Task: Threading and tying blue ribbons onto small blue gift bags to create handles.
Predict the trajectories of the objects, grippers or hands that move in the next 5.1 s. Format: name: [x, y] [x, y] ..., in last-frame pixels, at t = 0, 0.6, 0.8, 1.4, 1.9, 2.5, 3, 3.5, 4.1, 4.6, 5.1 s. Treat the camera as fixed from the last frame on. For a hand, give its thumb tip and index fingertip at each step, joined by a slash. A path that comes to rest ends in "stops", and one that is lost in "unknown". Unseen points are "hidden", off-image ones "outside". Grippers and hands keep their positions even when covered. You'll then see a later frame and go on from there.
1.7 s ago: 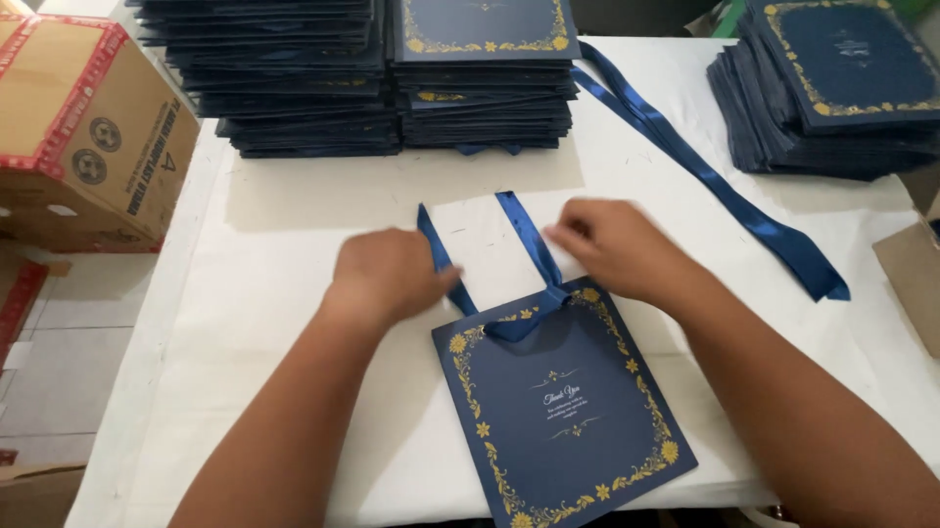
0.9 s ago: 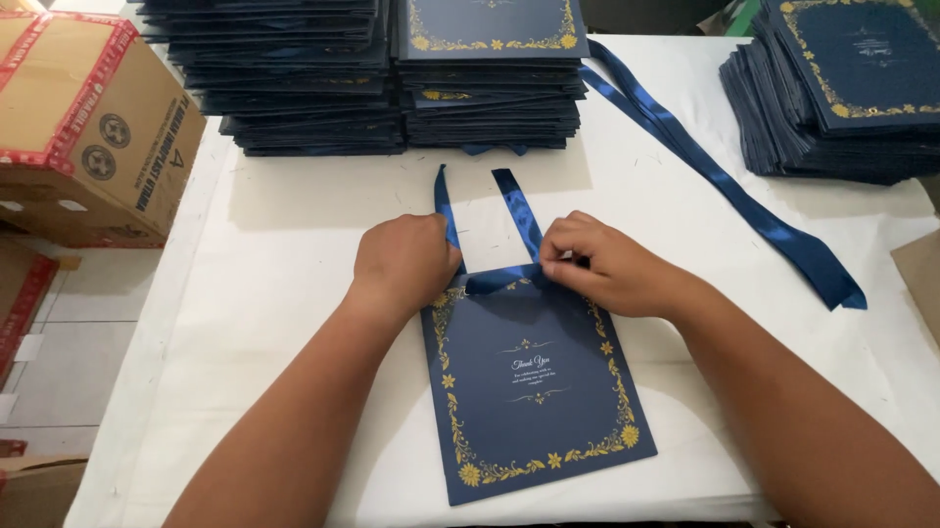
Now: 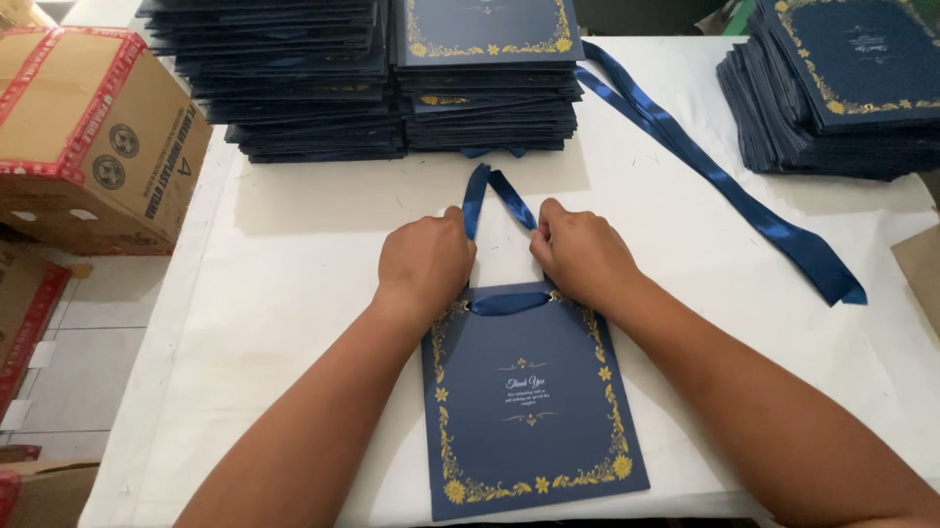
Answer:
navy gift bag with gold floral border: [532, 396] [531, 394] [531, 394] [531, 394] [531, 394] [531, 394] [531, 394] [531, 394] [531, 394] [531, 394] [519, 350]
blue satin ribbon: [508, 302] [507, 301] [509, 300] [509, 299] [508, 295] [508, 295] [507, 296] [507, 295] [508, 296] [503, 294] [485, 249]
left hand: [456, 242]/[442, 241] [474, 192]/[460, 191] [470, 172]/[466, 162] [481, 172]/[484, 163] [483, 179]/[492, 166] [485, 175]/[487, 165] [483, 172]/[482, 171] [485, 178]/[487, 166] [498, 208]/[502, 179] [486, 171]/[488, 172] [449, 126]/[464, 123]
right hand: [537, 232]/[552, 241] [518, 201]/[526, 200] [509, 194]/[528, 188] [500, 174]/[507, 165] [481, 200]/[496, 177] [487, 182]/[482, 177] [491, 174]/[490, 183] [490, 181]/[488, 182] [484, 199]/[479, 198] [471, 207]/[493, 166] [489, 186]/[491, 179]

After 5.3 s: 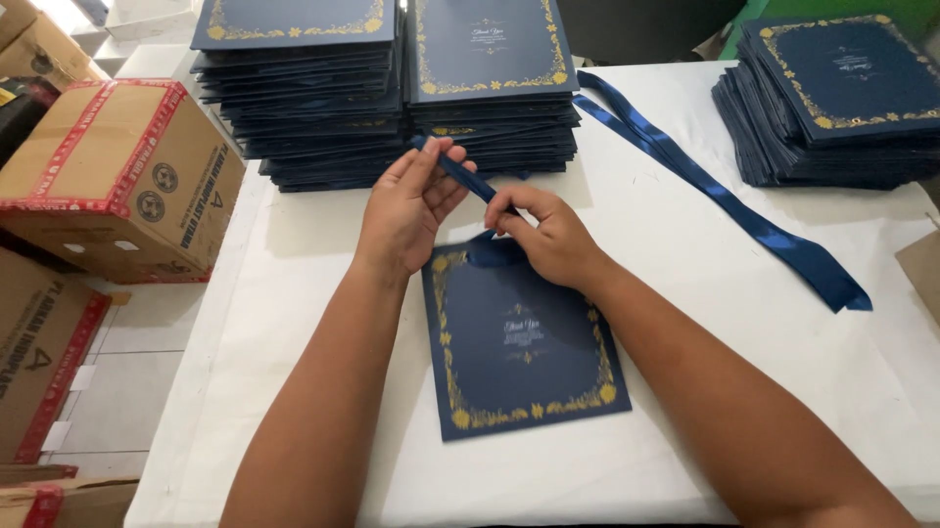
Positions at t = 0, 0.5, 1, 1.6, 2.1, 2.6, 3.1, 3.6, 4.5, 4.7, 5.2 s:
navy gift bag with gold floral border: [524, 331] [523, 293] [527, 302] [526, 310] [522, 324] [528, 322] [532, 322] [533, 329] [533, 329] [533, 329] [527, 342]
blue satin ribbon: [482, 198] [499, 200] [489, 220] [494, 196] [469, 219] [482, 217] [492, 224] [496, 226] [502, 234] [499, 236] [493, 234]
left hand: [436, 142]/[452, 141] [485, 204]/[469, 129] [480, 231]/[484, 151] [487, 206]/[461, 128] [465, 233]/[467, 140] [481, 220]/[465, 121] [484, 211]/[478, 131] [491, 205]/[487, 131] [510, 203]/[509, 190] [508, 212]/[509, 191] [484, 210]/[491, 208]
right hand: [496, 217]/[484, 224] [500, 194]/[494, 193] [494, 213]/[503, 227] [495, 204]/[502, 212] [481, 231]/[486, 231] [491, 218]/[494, 225] [501, 211]/[498, 220] [494, 209]/[506, 222] [516, 201]/[518, 201] [515, 201]/[516, 201] [498, 216]/[505, 204]

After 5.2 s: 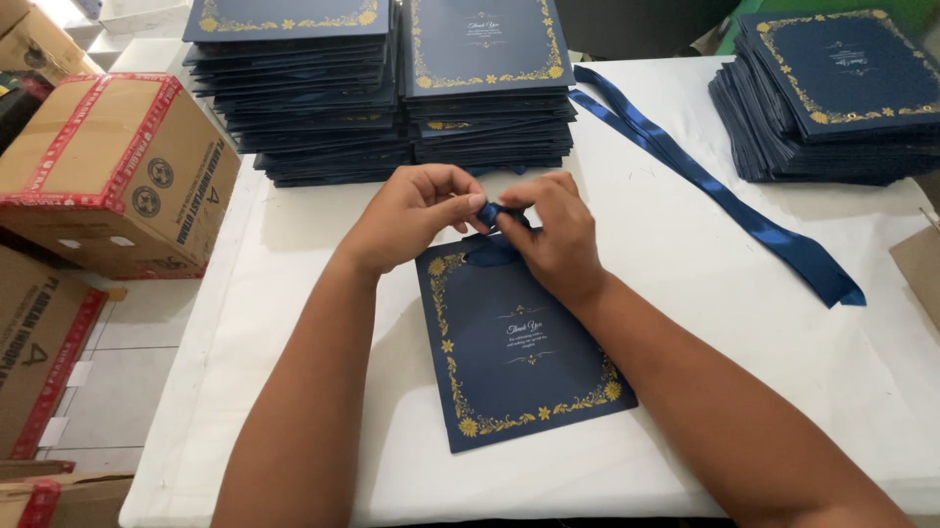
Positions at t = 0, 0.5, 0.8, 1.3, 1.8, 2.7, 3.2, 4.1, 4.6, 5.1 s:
blue satin ribbon: [491, 229] [493, 237] [484, 241] [498, 247] [502, 239] [505, 238] [506, 238] [501, 245] stops
left hand: [481, 205]/[488, 203] [473, 169]/[480, 173] [492, 181]/[494, 183] [485, 171]/[489, 176] [507, 196]/[513, 192] [511, 197]/[514, 191] [517, 196]/[520, 196] [496, 201]/[512, 198] stops
right hand: [496, 210]/[503, 199] [498, 192]/[490, 186] [496, 198]/[491, 202] [495, 192]/[488, 203] [508, 178]/[510, 184] [515, 170]/[513, 175] [530, 164]/[523, 169] [512, 194]/[517, 189] [519, 177]/[514, 182] [528, 172]/[524, 184]

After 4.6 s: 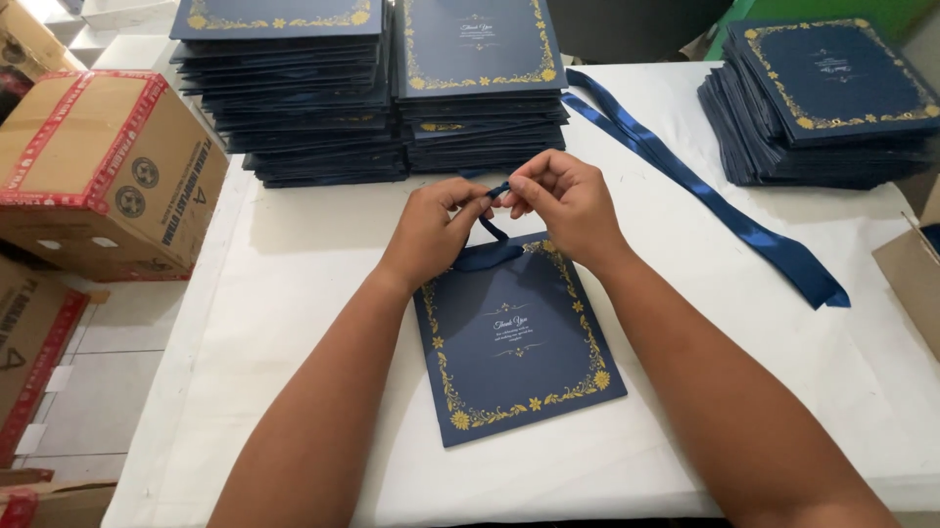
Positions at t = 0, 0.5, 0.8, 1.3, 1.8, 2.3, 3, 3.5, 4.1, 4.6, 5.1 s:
navy gift bag with gold floral border: [515, 333] [515, 333] [527, 329] [604, 347] [668, 462] [686, 496] [625, 315] [550, 334] [544, 374] [534, 366] [534, 366]
blue satin ribbon: [493, 246] [492, 245] [509, 234] [629, 284] [666, 426] [641, 517] [542, 270] hidden hidden hidden hidden
blue satin ribbon: hidden hidden hidden hidden hidden hidden hidden hidden [717, 195] [522, 259] [590, 223]
left hand: [485, 201]/[499, 199] [488, 203]/[504, 202] [475, 212]/[479, 226] [560, 422]/[563, 403] outside outside [472, 283]/[425, 206] [555, 328]/[527, 268] [545, 390]/[551, 322] [509, 301]/[487, 275] [509, 279]/[497, 288]
right hand: [511, 179]/[506, 184] [520, 174]/[517, 186] [559, 137]/[551, 149] [685, 153]/[686, 167] outside/[641, 477] outside [712, 412]/[721, 389] [616, 289]/[634, 296] [730, 186]/[733, 189] [586, 235]/[583, 235] [653, 195]/[672, 138]

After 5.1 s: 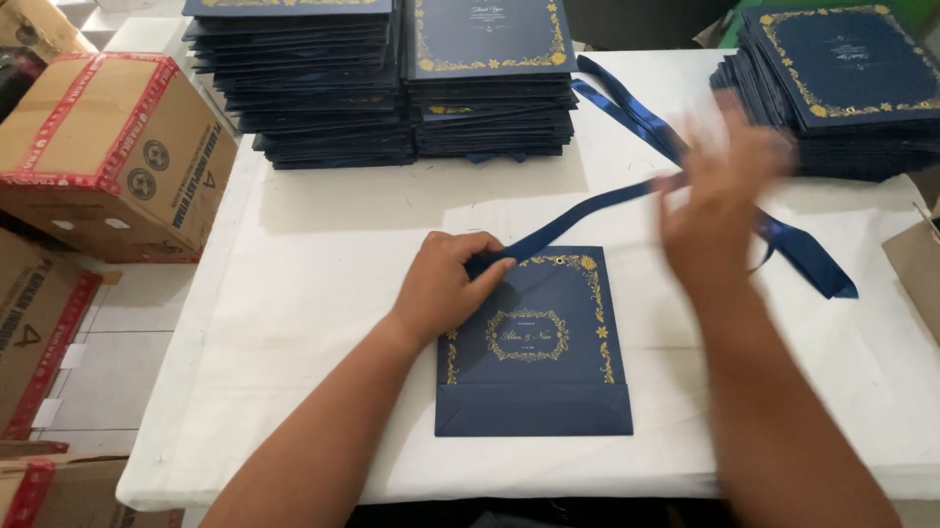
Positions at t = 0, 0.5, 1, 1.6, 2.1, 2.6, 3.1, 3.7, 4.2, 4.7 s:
navy gift bag with gold floral border: [530, 343] [530, 343] [530, 343] [530, 343] [530, 343] [530, 343] [530, 343] [530, 343] [533, 384] [508, 400]
blue satin ribbon: [595, 205] [647, 236] [654, 234] [652, 237] [654, 236] [652, 235] [655, 231] [654, 231] [666, 224] [653, 245]
left hand: [512, 260]/[500, 269] [526, 267]/[521, 273] [523, 266]/[516, 218] [513, 257]/[518, 250] [515, 262]/[521, 251] [507, 272]/[515, 263] [512, 269]/[519, 260] [512, 259]/[516, 253] [524, 295]/[521, 251] [486, 315]/[500, 311]
right hand: [659, 179]/[680, 121] [514, 268]/[514, 222] [530, 255]/[531, 255] [526, 257]/[522, 255] [529, 258]/[526, 256] [526, 263]/[518, 261] [525, 255]/[520, 258] [520, 255]/[523, 253] [541, 243]/[542, 247] [522, 299]/[537, 302]

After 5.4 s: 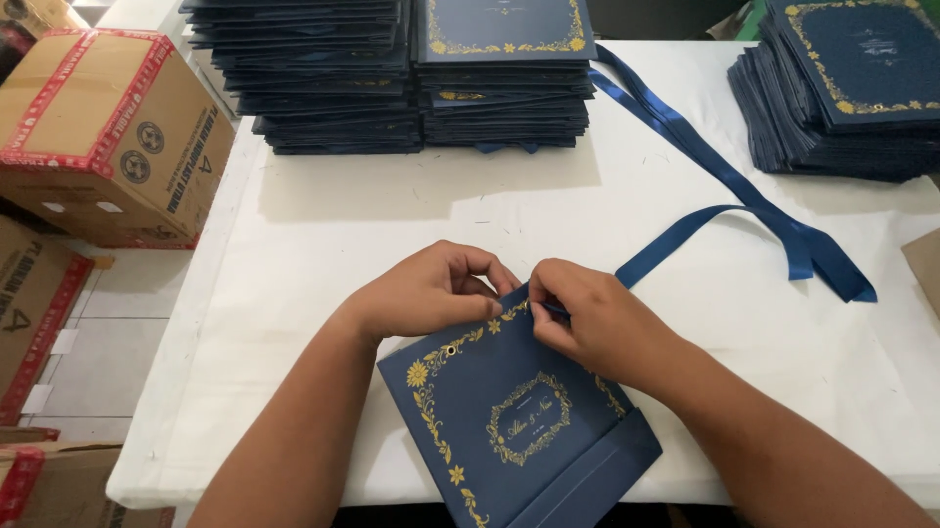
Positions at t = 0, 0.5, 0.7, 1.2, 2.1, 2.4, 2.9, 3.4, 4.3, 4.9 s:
navy gift bag with gold floral border: [521, 418] [523, 419] [523, 419] [521, 410] [524, 407] [528, 403] [523, 396] [517, 393] [650, 385] [643, 383]
blue satin ribbon: [664, 246] [665, 248] [666, 247] [639, 266] [638, 275] [631, 226] [489, 229] [423, 234] [531, 276] [546, 269]
left hand: [500, 311]/[514, 308] [510, 319]/[524, 294] [520, 320]/[530, 290] [460, 249]/[466, 213] [475, 270]/[481, 262] [534, 314]/[529, 276] [507, 218]/[508, 208] [338, 145]/[361, 135] [499, 237]/[526, 183] [532, 249]/[525, 262]
right hand: [530, 304]/[542, 310] [528, 312]/[541, 314] [529, 313]/[538, 316] [527, 316]/[534, 307] [533, 324]/[522, 278] [525, 269]/[513, 265] [507, 298]/[541, 264] [516, 325]/[500, 266] [507, 276]/[495, 239] [529, 268]/[519, 223]

